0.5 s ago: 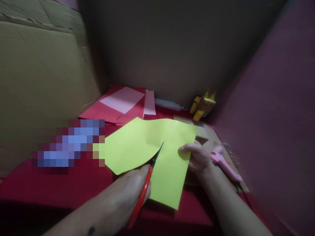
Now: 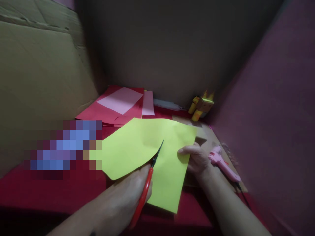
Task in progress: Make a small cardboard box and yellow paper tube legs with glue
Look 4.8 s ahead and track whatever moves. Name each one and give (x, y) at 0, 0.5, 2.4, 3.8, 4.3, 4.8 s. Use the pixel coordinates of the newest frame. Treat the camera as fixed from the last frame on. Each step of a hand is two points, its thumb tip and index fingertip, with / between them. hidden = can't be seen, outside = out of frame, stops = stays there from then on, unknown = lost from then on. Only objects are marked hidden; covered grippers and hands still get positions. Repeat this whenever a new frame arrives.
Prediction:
red-handled scissors: hidden hidden (151, 163) hidden (155, 148) (158, 153)
large yellow paper sheet: (143, 147) (143, 149) (135, 148) (134, 142) (134, 139) (136, 138)
right hand: (180, 153)/(172, 136) (180, 155)/(172, 138) (178, 160)/(172, 147) (184, 158)/(177, 148) (199, 139)/(184, 126) (192, 142)/(181, 128)

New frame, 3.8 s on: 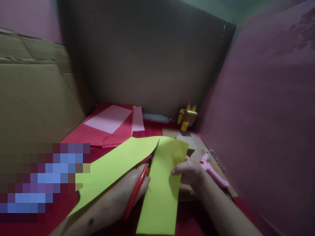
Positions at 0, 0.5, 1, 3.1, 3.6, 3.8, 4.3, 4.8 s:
red-handled scissors: hidden (145, 169) (149, 173) (143, 153) (155, 166) (162, 173) (177, 190) hidden
large yellow paper sheet: (125, 163) (124, 160) (126, 158) (130, 171) stops
yellow paper strip: hidden hidden hidden (164, 185) (180, 175) (187, 188) (206, 203) (214, 207)
right hand: (174, 174)/(167, 164) (183, 156)/(170, 143) (179, 157)/(168, 145) (184, 154)/(172, 145) (198, 152)/(187, 143) (208, 156)/(196, 147) (227, 172)/(212, 159) (234, 178)/(220, 164)

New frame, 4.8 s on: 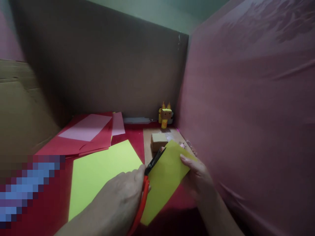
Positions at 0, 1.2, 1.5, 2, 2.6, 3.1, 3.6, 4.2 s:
red-handled scissors: hidden (147, 179) (145, 179) (135, 175) (122, 170) (124, 171) (131, 184) (133, 185)
yellow paper strip: (165, 180) (159, 186) (157, 184) (155, 185) (151, 184) (152, 177) (161, 164) (159, 168)
right hand: (180, 155)/(173, 147) (173, 159)/(167, 154) (173, 159)/(168, 153) (168, 162)/(164, 157) (171, 154)/(166, 150) (158, 167)/(156, 158) (162, 161)/(164, 150) (161, 163)/(162, 153)

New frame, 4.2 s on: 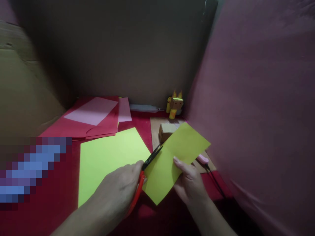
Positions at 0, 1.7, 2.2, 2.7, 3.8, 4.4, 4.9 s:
red-handled scissors: (142, 174) (143, 177) (143, 177) (141, 181) (131, 186) (136, 185) (138, 186)
yellow paper strip: (172, 161) (168, 171) (162, 178) (164, 174) (168, 168) (168, 170) (169, 171)
left hand: (142, 178)/(144, 173) (141, 183)/(144, 177) (142, 183)/(144, 177) (135, 185)/(139, 175) (128, 187)/(132, 184) (124, 193)/(134, 182) (133, 193)/(136, 188)
right hand: (175, 157)/(175, 146) (169, 168)/(165, 158) (164, 174)/(158, 167) (169, 169)/(165, 160) (172, 165)/(170, 156) stops

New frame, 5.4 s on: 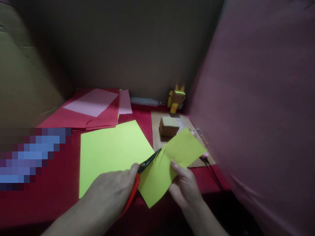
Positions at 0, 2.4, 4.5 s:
yellow paper strip: (168, 164) (183, 151) (170, 157)
right hand: (171, 160)/(169, 152) (186, 147)/(189, 144) (174, 152)/(174, 142)

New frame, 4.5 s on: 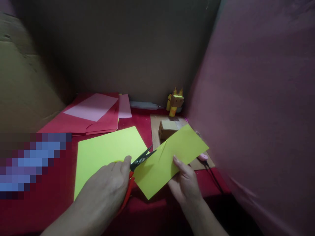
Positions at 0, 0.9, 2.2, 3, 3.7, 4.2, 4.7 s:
red-handled scissors: (131, 174) hidden (122, 168) (133, 173) stops
yellow paper strip: (170, 161) (166, 156) (173, 140) (167, 148) (166, 148) (165, 149) (163, 150)
right hand: (174, 155)/(174, 145) (169, 155)/(166, 145) (180, 140)/(177, 131) (170, 147)/(172, 134) (169, 148)/(169, 137) (167, 149)/(166, 139) (165, 149)/(163, 142)

